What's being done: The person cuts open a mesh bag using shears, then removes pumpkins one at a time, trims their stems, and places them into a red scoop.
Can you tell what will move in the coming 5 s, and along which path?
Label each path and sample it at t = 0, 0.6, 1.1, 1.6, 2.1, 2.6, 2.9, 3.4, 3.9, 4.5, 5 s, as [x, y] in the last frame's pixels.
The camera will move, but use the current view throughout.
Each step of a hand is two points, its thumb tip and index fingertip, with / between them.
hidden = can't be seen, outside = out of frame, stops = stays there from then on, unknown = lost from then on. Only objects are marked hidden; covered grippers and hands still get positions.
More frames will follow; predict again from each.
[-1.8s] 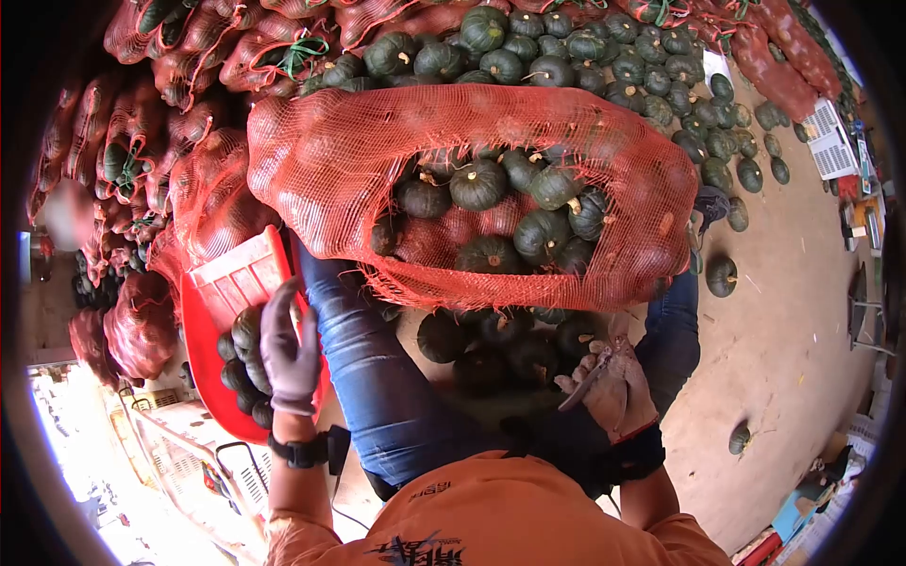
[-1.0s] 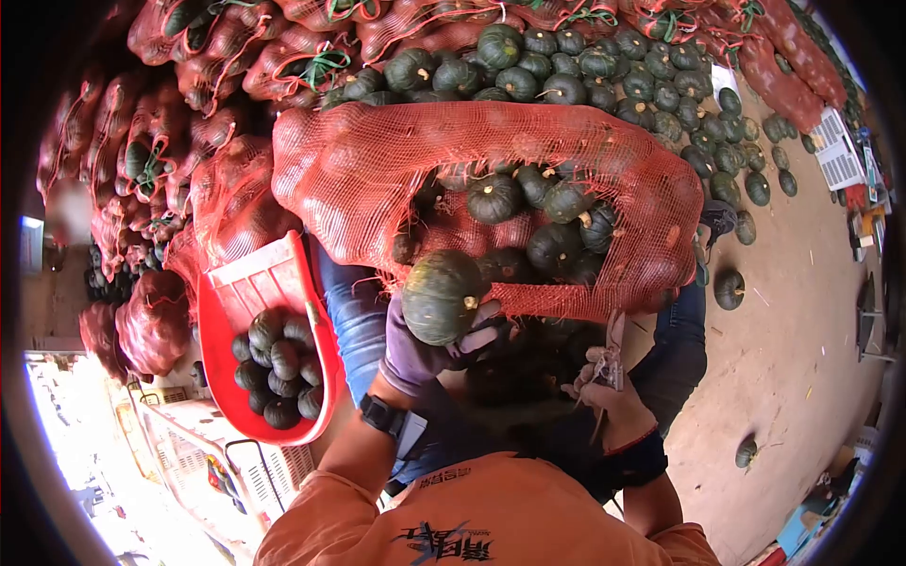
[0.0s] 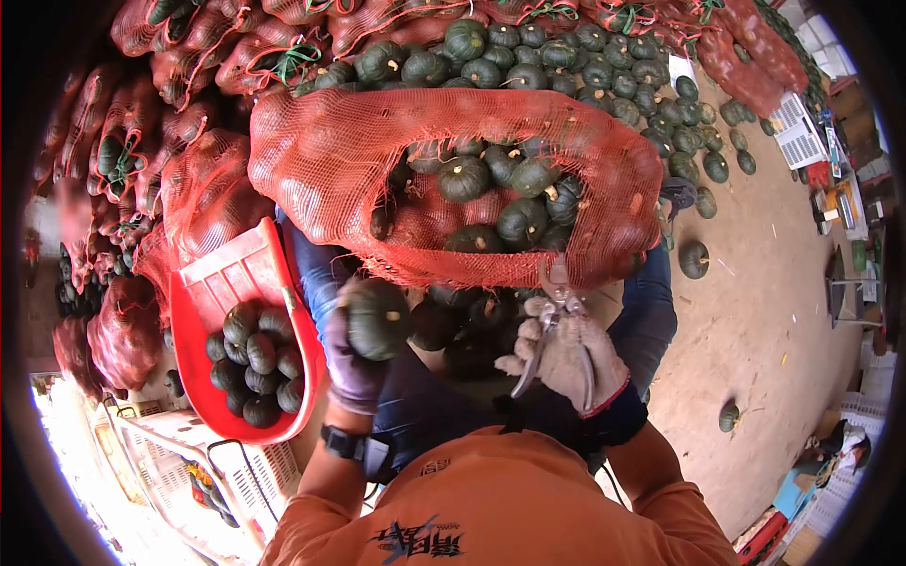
metal pruning shears: [558, 304] [633, 305] [634, 304] [632, 299] [632, 305] [623, 300] [626, 301] [608, 333] [613, 322] [619, 309] [623, 303]
green pumpkin: [375, 317] [236, 290] hidden hidden hidden hidden hidden hidden hidden hidden hidden
green pumpkin: [532, 175] [532, 175] [382, 61] hidden hidden hidden hidden hidden hidden hidden hidden
green pumpkin: [463, 177] [463, 177] [463, 177] [474, 170] [359, 40] hidden hidden hidden hidden hidden hidden
green pumpkin: [503, 163] [503, 163] [503, 163] [503, 163] [503, 163] [506, 172] [498, 170] [419, 239] [70, 303] hidden hidden
green pumpkin: [474, 241] [474, 241] [474, 241] [474, 241] [474, 241] [474, 241] [474, 241] [474, 241] [474, 241] [474, 241] [494, 257]
left hand: [328, 312]/[357, 285] [537, 198]/[514, 149] [355, 78]/[372, 74] [491, 183]/[461, 159] [345, 82]/[389, 76] [526, 193]/[511, 157] [493, 169]/[495, 154] [372, 244]/[429, 228] [90, 333]/[95, 323] [473, 229]/[467, 210] [496, 285]/[482, 237]
right hand: [573, 313]/[541, 315] [655, 308]/[625, 299] [643, 300]/[628, 299] [642, 301]/[623, 298] [649, 305]/[625, 298] [635, 294]/[616, 296] [643, 297]/[620, 296] [632, 317]/[612, 321] [621, 313]/[591, 300] [643, 313]/[613, 303] [652, 313]/[617, 298]

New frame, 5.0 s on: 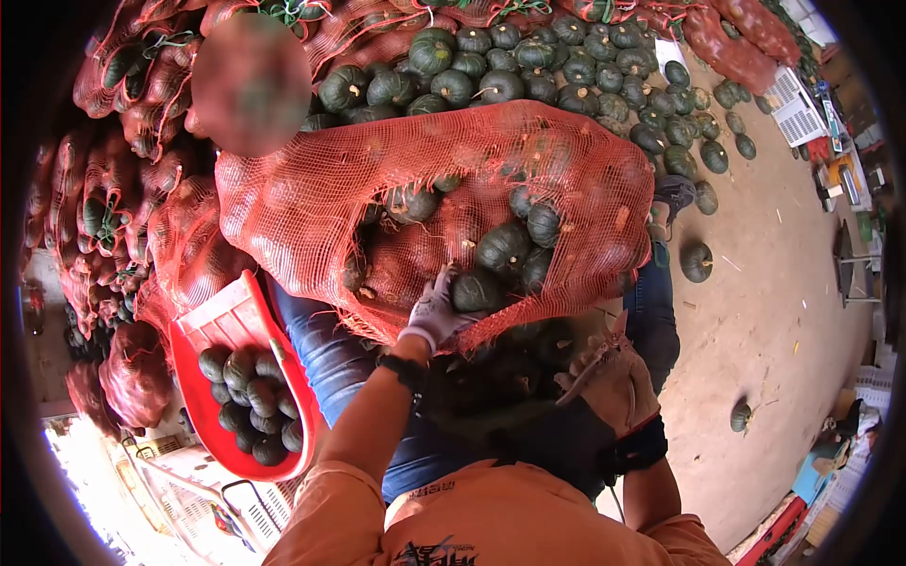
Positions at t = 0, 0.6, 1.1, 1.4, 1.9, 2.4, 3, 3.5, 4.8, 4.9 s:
red mesh bag: [439, 219] [439, 219] [439, 219] [440, 210] [458, 226] stops
metal pruning shears: [609, 347] [612, 340] [610, 339] [610, 341] [604, 338] [601, 345] [610, 351] [601, 357] [598, 364] [606, 360]
green pumpkin: [476, 291] [389, 29] hidden hidden hidden hidden hidden hidden hidden hidden
green pumpkin: [503, 249] [507, 239] [276, 27] [334, 68] hidden hidden hidden hidden hidden hidden
green pumpkin: hidden hidden hidden hidden [389, 232] [389, 232] [444, 246] [228, 403] hidden hidden
left hand: [480, 321]/[462, 271] [520, 246]/[497, 214] [303, 127]/[260, 105] [316, 200]/[308, 171] [320, 252]/[320, 256] [330, 217]/[326, 214] [451, 267]/[434, 222] [247, 383]/[209, 370] [424, 293]/[425, 283] [404, 258]/[388, 253]
right hand: [640, 357]/[603, 339] [628, 348]/[601, 333] [630, 341]/[600, 332] [628, 340]/[599, 333] [628, 337]/[600, 330] [626, 342]/[594, 334] [632, 350]/[603, 340] [624, 341]/[600, 344] [630, 355]/[599, 348] [635, 357]/[604, 348]

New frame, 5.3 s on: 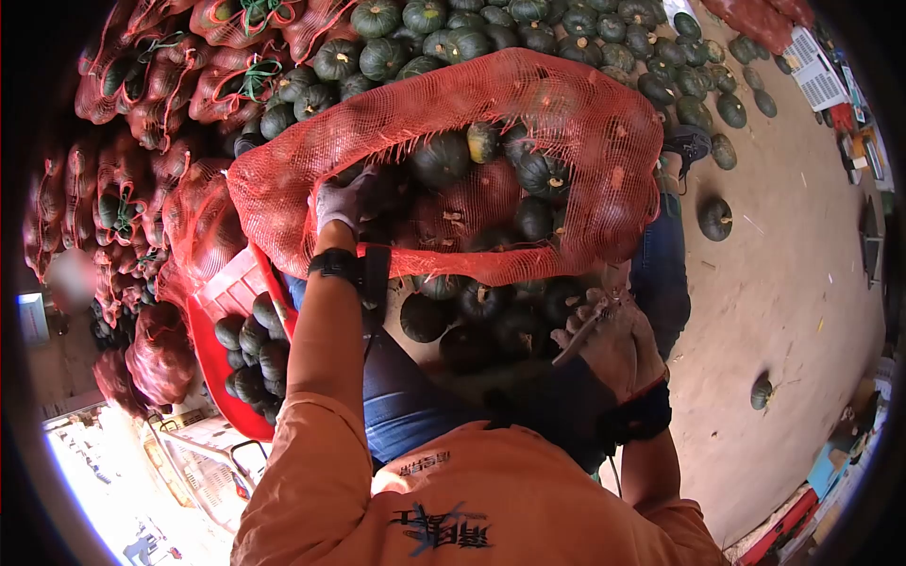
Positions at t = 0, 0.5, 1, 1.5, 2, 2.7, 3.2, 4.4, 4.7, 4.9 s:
metal pruning shears: [603, 304] [601, 313] [600, 309] [599, 312] [471, 368] [614, 314] [619, 302] [486, 340] [597, 334] [598, 320]
green pumpkin: [379, 191] [468, 272] [260, 34] hidden hidden hidden hidden hidden hidden hidden
green pumpkin: hidden [402, 271] [435, 242] [409, 328] [435, 344] hidden hidden hidden hidden hidden
green pumpkin: hidden hidden hidden hidden hidden hidden [398, 181] [407, 328] [238, 381] hidden
left hand: [376, 176]/[361, 175] [475, 294]/[456, 239] [458, 246]/[439, 207] [359, 301]/[413, 282] [384, 328]/[428, 303] [344, 272]/[341, 247] [416, 183]/[371, 192] [372, 321]/[378, 296] [221, 383]/[225, 375] [293, 291]/[303, 268]
right hand: [635, 308]/[601, 295] [634, 306]/[600, 300] [629, 306]/[596, 296] [576, 338]/[575, 313] [483, 388]/[491, 368] [633, 323]/[606, 306] [645, 310]/[610, 294] [504, 345]/[476, 334] [613, 327]/[594, 323] [618, 307]/[596, 312]

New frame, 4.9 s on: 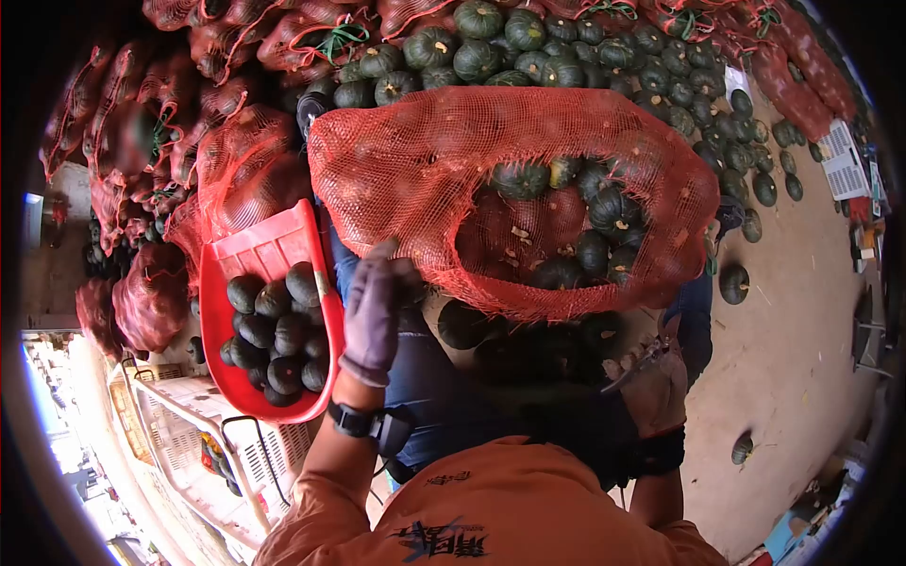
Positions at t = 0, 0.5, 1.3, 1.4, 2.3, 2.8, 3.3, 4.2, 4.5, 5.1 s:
metal pruning shears: [654, 351] [663, 334] [661, 337] [660, 336] [660, 336] [643, 354] [636, 365] [658, 336] stops
green pumpkin: hidden hidden [534, 198] [536, 87] hidden hidden hidden hidden hidden hidden
rotten yellowed pumpkin: hidden hidden hidden hidden [472, 179] [220, 381] hidden hidden hidden hidden
left hand: [381, 266]/[392, 244] [455, 150]/[435, 145] [499, 150]/[544, 167] [487, 60]/[522, 72] [491, 198]/[475, 172] [233, 391]/[217, 360] [386, 464]/[415, 452] [555, 277]/[528, 240] [531, 190]/[509, 145] [557, 176]/[489, 173]
right hand: [672, 342]/[655, 343] [681, 335]/[658, 327] [681, 338]/[652, 325] [680, 342]/[650, 327] [668, 332]/[651, 325] [661, 336]/[636, 333] [666, 349]/[640, 351] [673, 330]/[653, 330] [671, 330]/[651, 328] [675, 336]/[641, 330]

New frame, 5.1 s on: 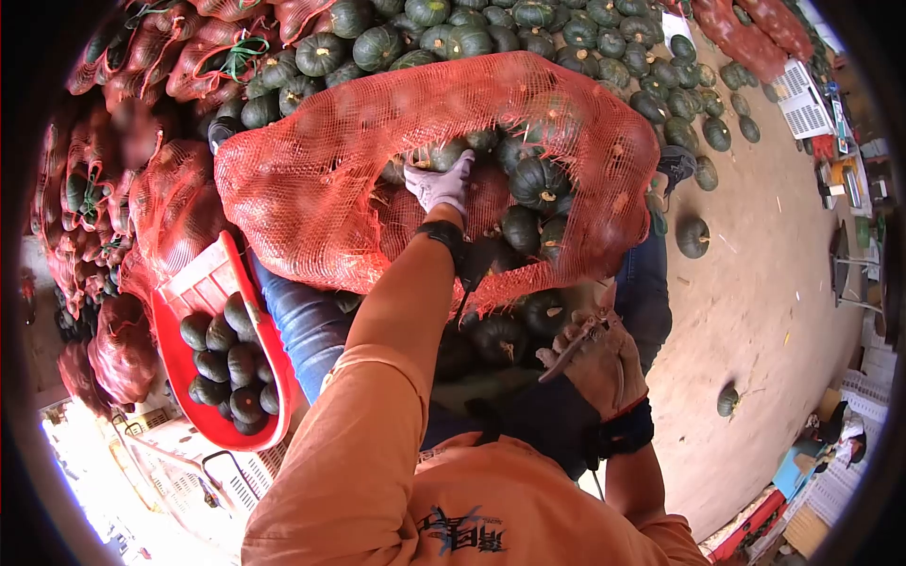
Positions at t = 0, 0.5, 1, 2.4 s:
metal pruning shears: [595, 324] [584, 345] [482, 383] [602, 310]
green pumpkin: [444, 156] [432, 333] [428, 352] hidden
left hand: [470, 154]/[400, 164] [371, 310]/[451, 305] [366, 343]/[437, 320] [494, 165]/[453, 141]
right hand: [617, 319]/[577, 315] [576, 354]/[571, 326] [486, 401]/[495, 375] [617, 326]/[595, 304]

